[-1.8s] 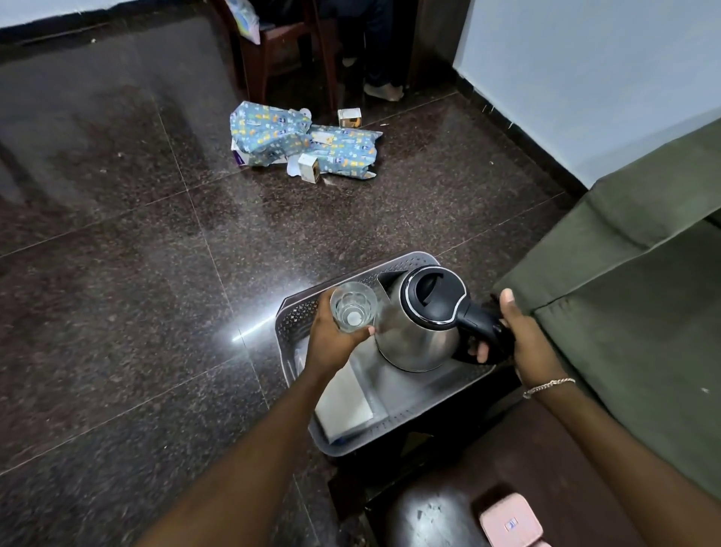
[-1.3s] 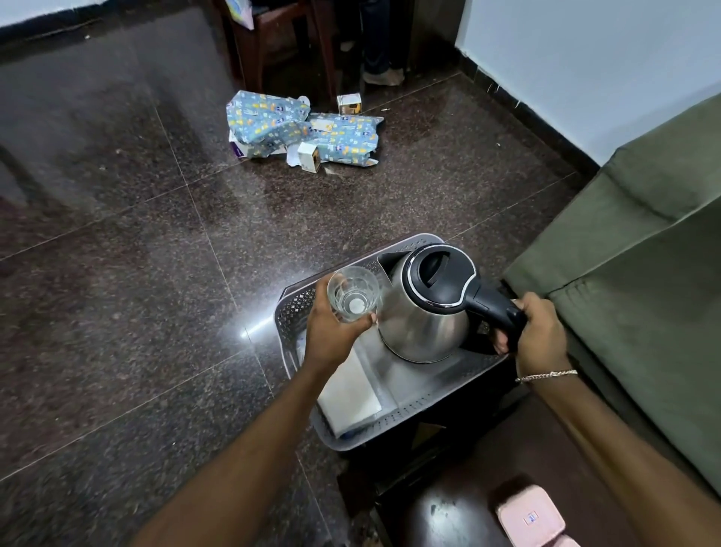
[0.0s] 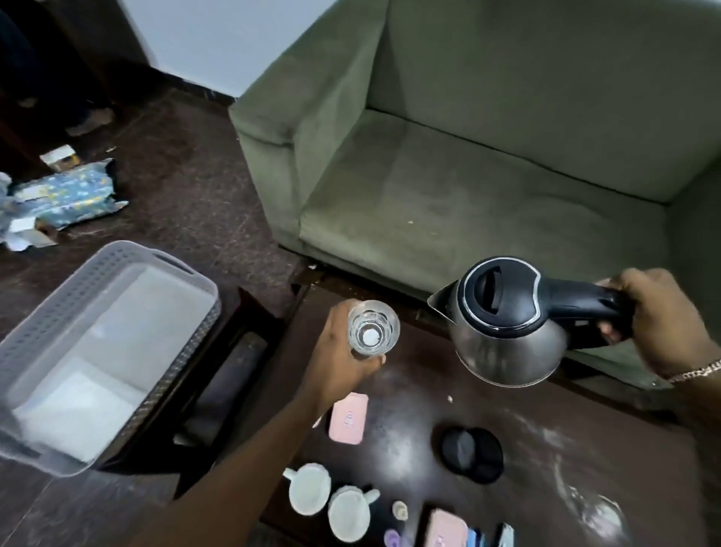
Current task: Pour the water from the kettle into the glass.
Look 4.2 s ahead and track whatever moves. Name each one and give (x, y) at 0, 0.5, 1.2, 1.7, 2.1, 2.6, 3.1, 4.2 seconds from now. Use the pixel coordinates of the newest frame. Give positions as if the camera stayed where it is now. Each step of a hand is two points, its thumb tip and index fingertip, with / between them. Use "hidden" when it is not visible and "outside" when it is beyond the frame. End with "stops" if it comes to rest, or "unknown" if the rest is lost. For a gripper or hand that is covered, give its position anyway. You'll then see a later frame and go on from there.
steel kettle with black handle: (513, 320) (536, 354) (512, 375) (508, 398) (507, 402) (504, 406) (499, 409) hidden
clear drinking glass: (373, 328) (415, 362) (419, 382) (416, 401) (414, 406) (413, 408) (415, 409) (421, 404)
left hand: (383, 362)/(366, 310) (418, 388)/(409, 343) (418, 410)/(413, 364) (415, 436)/(413, 380) (413, 442)/(412, 384) stops
right hand: (610, 279)/(583, 309) (568, 301)/(580, 341) (511, 333)/(555, 358) (506, 356)/(550, 381) (500, 357)/(542, 382) (494, 363)/(537, 386) (488, 366)/(530, 387) unknown

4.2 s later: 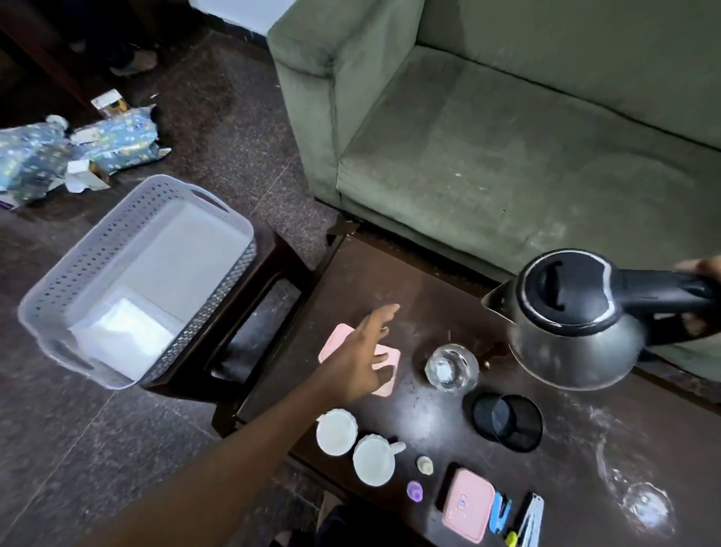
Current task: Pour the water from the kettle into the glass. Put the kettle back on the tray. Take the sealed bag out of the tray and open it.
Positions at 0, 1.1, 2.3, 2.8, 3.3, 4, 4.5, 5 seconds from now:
steel kettle with black handle: hidden (149, 212) (156, 230) stops
clear zip bag with blue seal: (126, 336) (126, 336) (143, 333) (106, 326) (91, 305) (272, 305) (439, 292) (529, 328)
white tissue: hidden hidden hidden hidden hidden (293, 292) (387, 285) (500, 275)

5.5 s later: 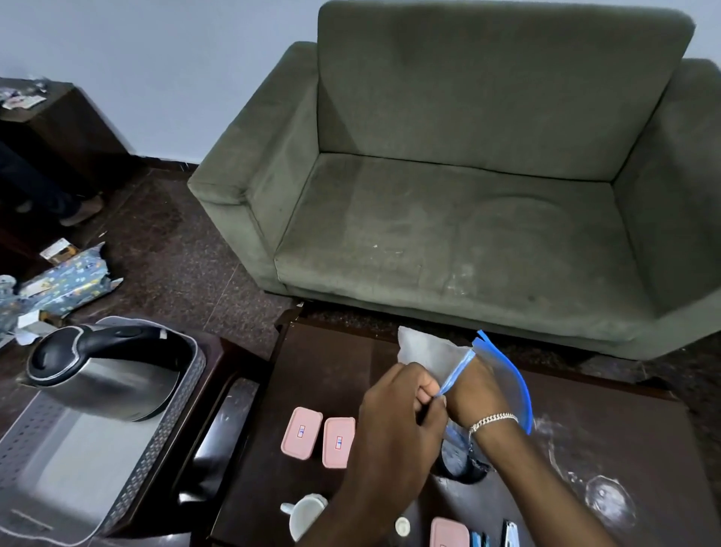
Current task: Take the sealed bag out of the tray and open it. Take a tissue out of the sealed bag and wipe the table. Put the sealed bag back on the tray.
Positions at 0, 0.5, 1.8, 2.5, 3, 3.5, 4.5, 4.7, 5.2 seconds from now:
clear zip bag with blue seal: (464, 372) (449, 358) (383, 392) (379, 401) (391, 378) (419, 382) (450, 383) (438, 377) (266, 404)
white tissue: (393, 345) (409, 347) (523, 421) (470, 448) (474, 452) (479, 456) stops
left hand: (438, 394)/(438, 400) (414, 391)/(413, 394) (346, 380)/(347, 382) (346, 388)/(346, 390) (369, 378)/(360, 400) (349, 333)/(330, 362) (421, 374)/(403, 329) (399, 373)/(399, 350) (228, 378)/(209, 379)

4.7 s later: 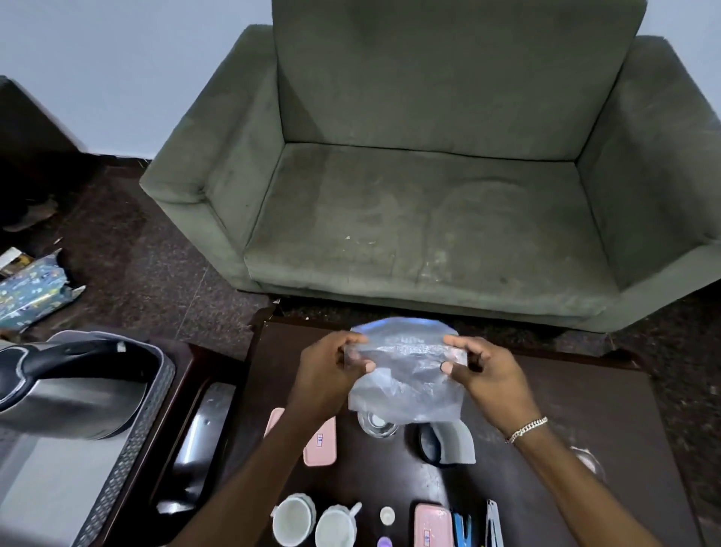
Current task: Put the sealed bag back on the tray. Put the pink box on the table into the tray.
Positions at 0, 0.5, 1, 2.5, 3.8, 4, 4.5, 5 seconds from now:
clear zip bag with blue seal: (407, 370) (272, 407) (70, 501) (87, 496) (50, 494) stops
pink box: (434, 527) (434, 527) (434, 527) (434, 527) (434, 527) (440, 542) (439, 540) (409, 521)
left hand: (370, 368)/(368, 345) (190, 389)/(168, 393) outside (64, 488)/(42, 483) outside/(417, 489) outside/(437, 495) outside/(436, 496) (405, 545)/(408, 471)
right hand: (442, 367)/(439, 343) (291, 387)/(275, 373) (71, 511)/(71, 494) (73, 492)/(82, 485) outside/(481, 514) (496, 543)/(510, 529) (484, 532)/(498, 532) (472, 539)/(492, 542)

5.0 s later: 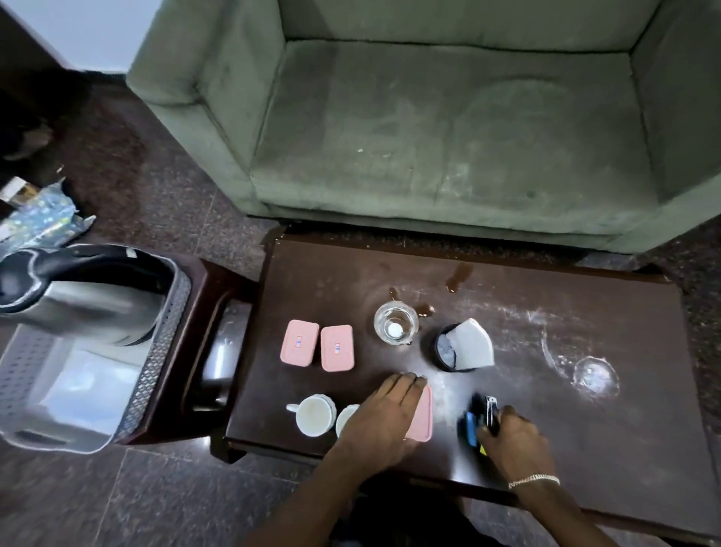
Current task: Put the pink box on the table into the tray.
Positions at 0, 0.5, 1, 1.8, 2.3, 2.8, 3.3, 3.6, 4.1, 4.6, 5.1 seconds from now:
pink box: (299, 343) (299, 343) (299, 343) (299, 343) (299, 343) (299, 343) (292, 341) (304, 343) (267, 346) (31, 394) (17, 394)
pink box: (337, 347) (337, 347) (337, 347) (337, 347) (337, 347) (337, 347) (324, 346) (328, 347) (297, 344) (95, 375) (50, 398)
pink box: (419, 412) (200, 373) (92, 385) (100, 392) (98, 392) (112, 400) stops
silver and yellow stapler: (490, 420) (300, 373) (133, 371) hidden hidden (88, 403) stops
left hand: (415, 431)/(418, 369) (192, 406)/(195, 333) (76, 419)/(90, 351) (90, 438)/(95, 366) (84, 443)/(88, 363) (87, 414)/(76, 357) (274, 371)/(278, 305) (287, 369)/(299, 310) (249, 359)/(262, 319) (15, 431)/(38, 353) outside/(29, 362)
right hand: (479, 427)/(497, 430) (285, 379)/(306, 381) (112, 378)/(141, 378) (66, 399)/(79, 390) (69, 404)/(78, 395) (127, 388)/(154, 374) (321, 361)/(320, 318) (328, 369)/(323, 313) (291, 370)/(300, 319) (58, 413)/(93, 334) (29, 423)/(59, 365)

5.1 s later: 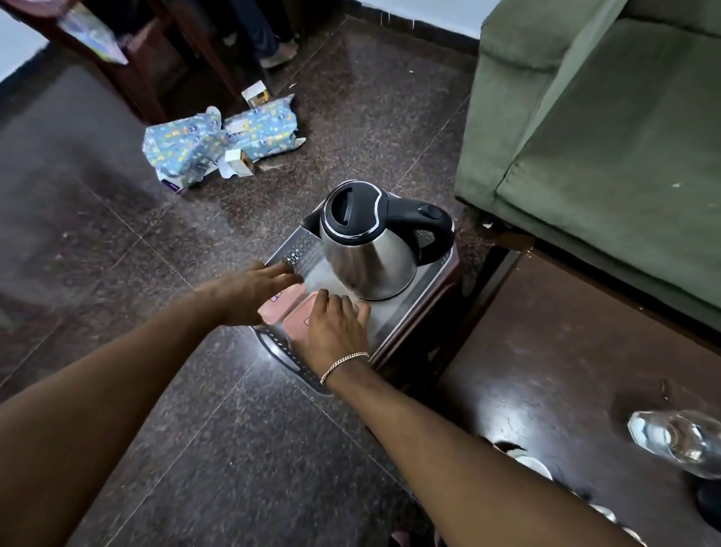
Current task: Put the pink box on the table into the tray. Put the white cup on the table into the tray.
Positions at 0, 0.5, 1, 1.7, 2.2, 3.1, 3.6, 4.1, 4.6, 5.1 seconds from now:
white cup: (530, 465) (530, 465) (530, 465) (534, 485) (529, 475) (301, 267) (312, 266) (315, 271) stops
white cup: (600, 512) (600, 512) (600, 512) (586, 530) (570, 516) (372, 310) (368, 313) (365, 315) (372, 316) (372, 316)
left hand: (265, 323)/(300, 279) (264, 323)/(302, 268) (304, 373)/(331, 314) (527, 525)/(545, 463) (529, 495)/(532, 463) (297, 287)/(308, 247) (301, 286)/(319, 249) (303, 294)/(320, 251) (354, 315)/(331, 291) (584, 503)/(564, 447)
right hand: (292, 340)/(326, 297) (290, 346)/(324, 293) (406, 403)/(438, 347) outside/(593, 508) outside/(582, 521) (362, 331)/(378, 292) (363, 334)/(378, 291) (353, 340)/(377, 290) (405, 363)/(434, 328) (607, 513)/(614, 488)

